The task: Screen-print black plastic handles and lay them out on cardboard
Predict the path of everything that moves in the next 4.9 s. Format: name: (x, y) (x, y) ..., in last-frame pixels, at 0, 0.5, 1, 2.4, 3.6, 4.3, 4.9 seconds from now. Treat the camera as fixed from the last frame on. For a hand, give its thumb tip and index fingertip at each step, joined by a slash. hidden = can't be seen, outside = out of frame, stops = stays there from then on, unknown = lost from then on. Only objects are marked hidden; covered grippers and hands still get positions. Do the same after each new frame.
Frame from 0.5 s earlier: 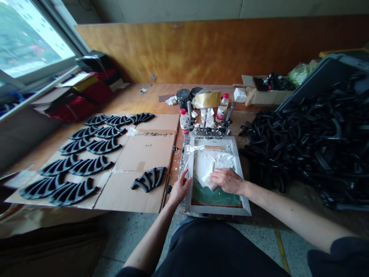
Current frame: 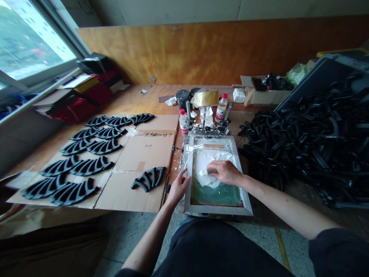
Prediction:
aluminium screen-printing frame: (214, 172) (229, 139) (221, 138) (217, 173) (214, 173) (228, 124) (228, 124)
small ink-covered squeegee: (210, 171) (209, 124) (209, 124) (209, 124) (209, 160) (208, 118) (208, 118)
black plastic handle: hidden (210, 173) (191, 178) (133, 189) stops
black plastic handle: hidden hidden hidden hidden hidden (209, 172) (169, 183)
left hand: (191, 176)/(188, 169) (172, 136)/(185, 136) (195, 177)/(201, 184) (187, 169)/(187, 164) (190, 175)/(188, 169) (184, 147)/(190, 146) (179, 181)/(184, 193)
right hand: (210, 174)/(206, 172) (240, 142)/(239, 145) (205, 180)/(203, 181) unknown

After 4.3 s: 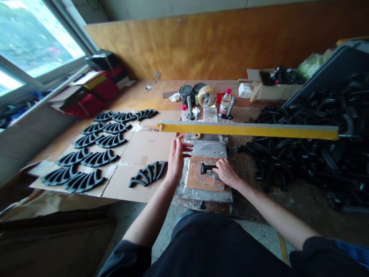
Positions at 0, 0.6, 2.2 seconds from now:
nested bunch of black handles: (152, 172) (152, 172) (138, 169)
black plastic handle: (136, 182) (136, 182) (126, 175)
black plastic handle: (208, 168) (168, 177) (121, 179)
left hand: (181, 142)/(189, 141) (177, 175)/(181, 187) (131, 177)/(131, 181)
right hand: (213, 168)/(217, 169) (178, 184)/(181, 186) (150, 174)/(151, 169)

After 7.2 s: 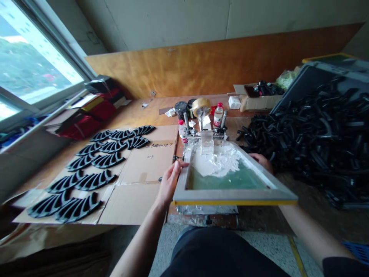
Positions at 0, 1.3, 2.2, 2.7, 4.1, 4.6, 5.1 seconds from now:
aluminium screen-printing frame: (222, 169) (219, 180) (215, 178) (215, 179) (224, 143) (224, 143) (221, 175)
small ink-covered squeegee: (207, 142) (212, 163) (204, 174) (207, 183) (204, 132) stops
left hand: (179, 163)/(188, 166) (190, 184)/(188, 179) stops

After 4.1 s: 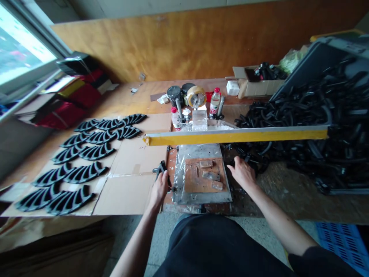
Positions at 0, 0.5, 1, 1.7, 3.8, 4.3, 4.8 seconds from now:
aluminium screen-printing frame: (219, 133) (219, 133) (216, 166) (212, 168) (221, 133) (215, 167) (211, 167)
small ink-covered squeegee: (199, 121) (199, 121) (199, 121) (206, 178) (200, 121) (200, 121) (201, 169)
black plastic handle: hidden (213, 165) hidden hidden (142, 185) stops
right hand: (228, 167)/(232, 164) (227, 169)/(217, 161) (226, 163)/(219, 159) (214, 177)/(209, 181) (213, 171)/(204, 168) (232, 154)/(229, 153) (205, 169)/(203, 171)

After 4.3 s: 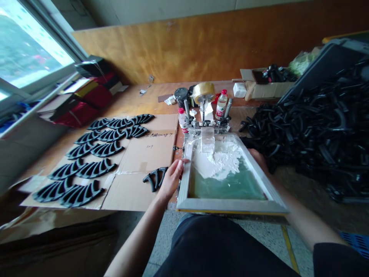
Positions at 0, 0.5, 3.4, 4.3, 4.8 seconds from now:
small ink-covered squeegee: (208, 140) (206, 169) (209, 146) (213, 181) (211, 131)
left hand: (183, 162)/(188, 161) (192, 175)/(189, 167) stops
right hand: (238, 156)/(235, 154) (211, 170)/(208, 172) (240, 145)/(238, 138) (215, 178)/(209, 179) (243, 133)/(241, 134)

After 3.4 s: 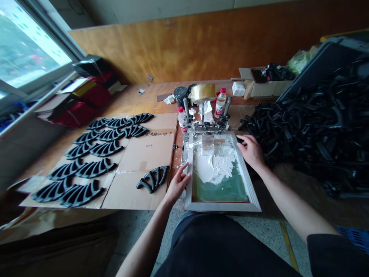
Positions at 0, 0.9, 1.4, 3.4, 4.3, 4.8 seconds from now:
small ink-covered squeegee: (208, 145) (212, 179) (210, 129) (210, 129) (211, 171) (210, 143)
right hand: (239, 144)/(237, 136) (215, 176)/(209, 177) (242, 131)/(240, 132) unknown

